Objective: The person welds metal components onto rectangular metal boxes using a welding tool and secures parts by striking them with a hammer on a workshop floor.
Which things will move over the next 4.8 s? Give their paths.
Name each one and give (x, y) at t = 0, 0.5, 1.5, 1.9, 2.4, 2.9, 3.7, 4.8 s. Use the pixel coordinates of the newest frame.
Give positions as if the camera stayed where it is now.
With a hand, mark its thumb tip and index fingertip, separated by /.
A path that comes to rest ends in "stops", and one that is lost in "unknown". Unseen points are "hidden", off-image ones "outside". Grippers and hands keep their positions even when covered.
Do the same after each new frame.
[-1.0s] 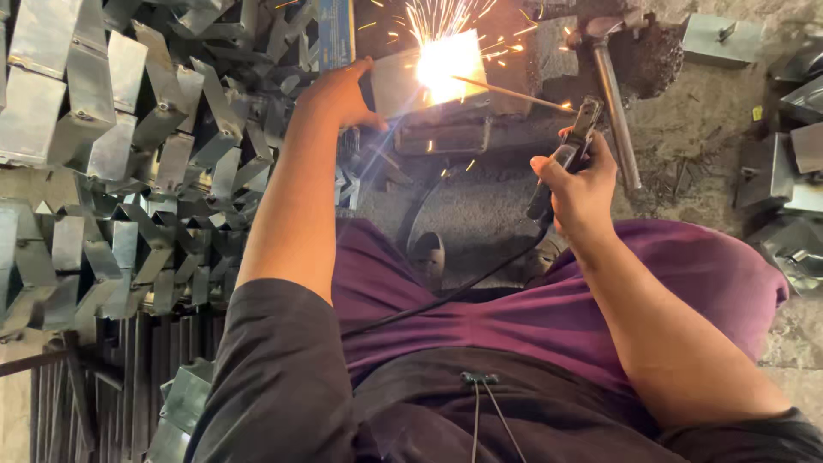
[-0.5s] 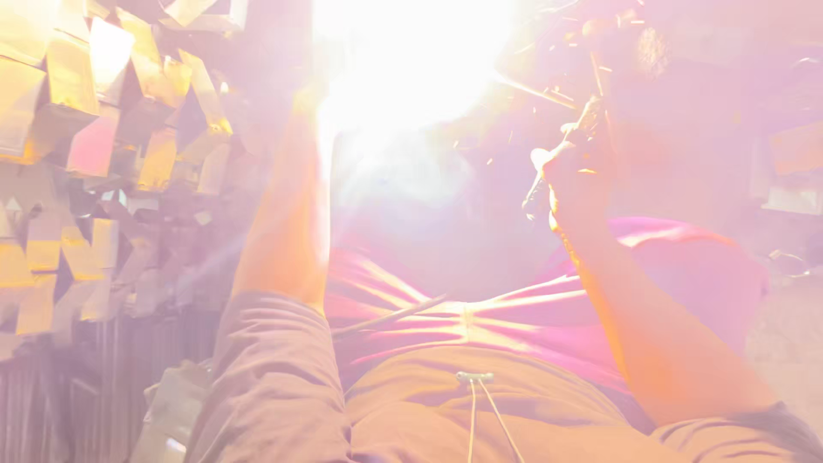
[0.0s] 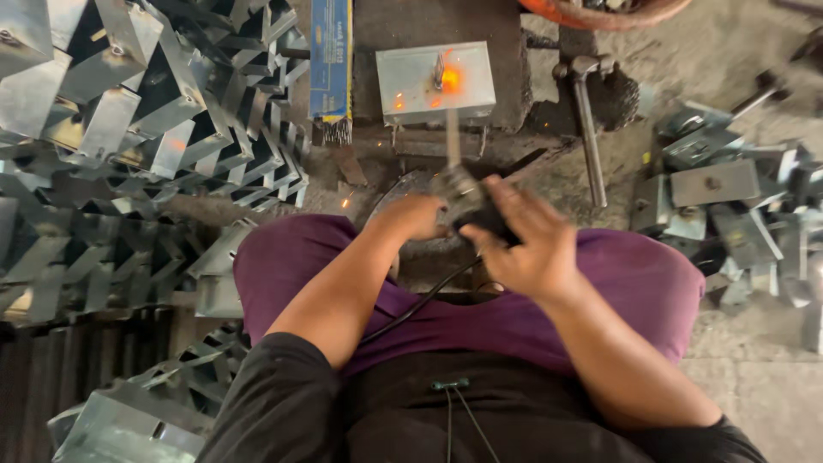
black electrode holder with welding rod: (477, 210) (403, 193) (395, 194) (396, 193) (398, 191) (557, 152) (629, 297) (667, 302)
rectangular metal box with welded fitting: (435, 81) (435, 81) (435, 81) (435, 81) (435, 81) (435, 81) (447, 63) outside
left hand: (446, 233)/(443, 210) (456, 218)/(453, 206) (453, 221)/(451, 208) (452, 221)/(451, 207) (453, 223)/(452, 207) (429, 184)/(424, 161) (419, 105)/(447, 19) (300, 118)/(286, 105)
right hand: (468, 226)/(495, 177) (407, 214)/(408, 169) (401, 214)/(399, 170) (402, 214)/(401, 169) (403, 213)/(403, 168) (572, 131)/(572, 118) (645, 294)/(631, 310) (716, 241)/(705, 251)

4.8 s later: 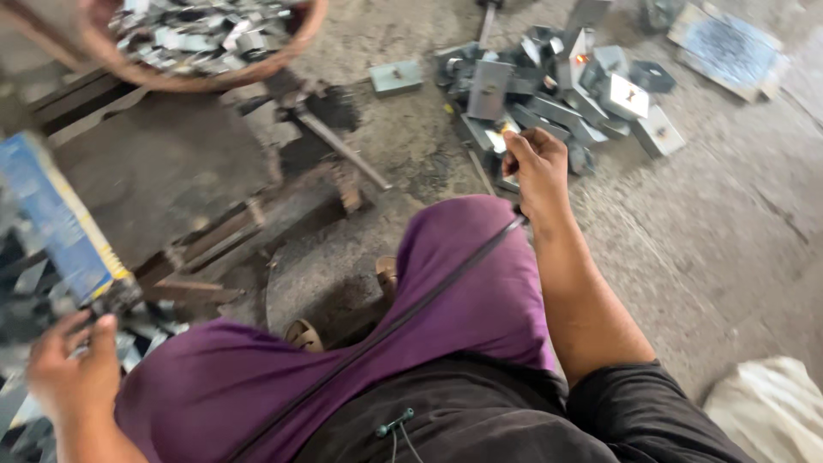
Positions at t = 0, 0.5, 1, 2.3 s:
open rectangular metal box with slot: hidden outside outside (215, 233)
left hand: (114, 315)/(95, 313) (230, 433)/(231, 438) (208, 443)/(223, 436) (259, 247)/(228, 259)
right hand: (510, 132)/(510, 145) (360, 170)/(367, 169) (337, 168)/(345, 165) (324, 206)/(322, 203)

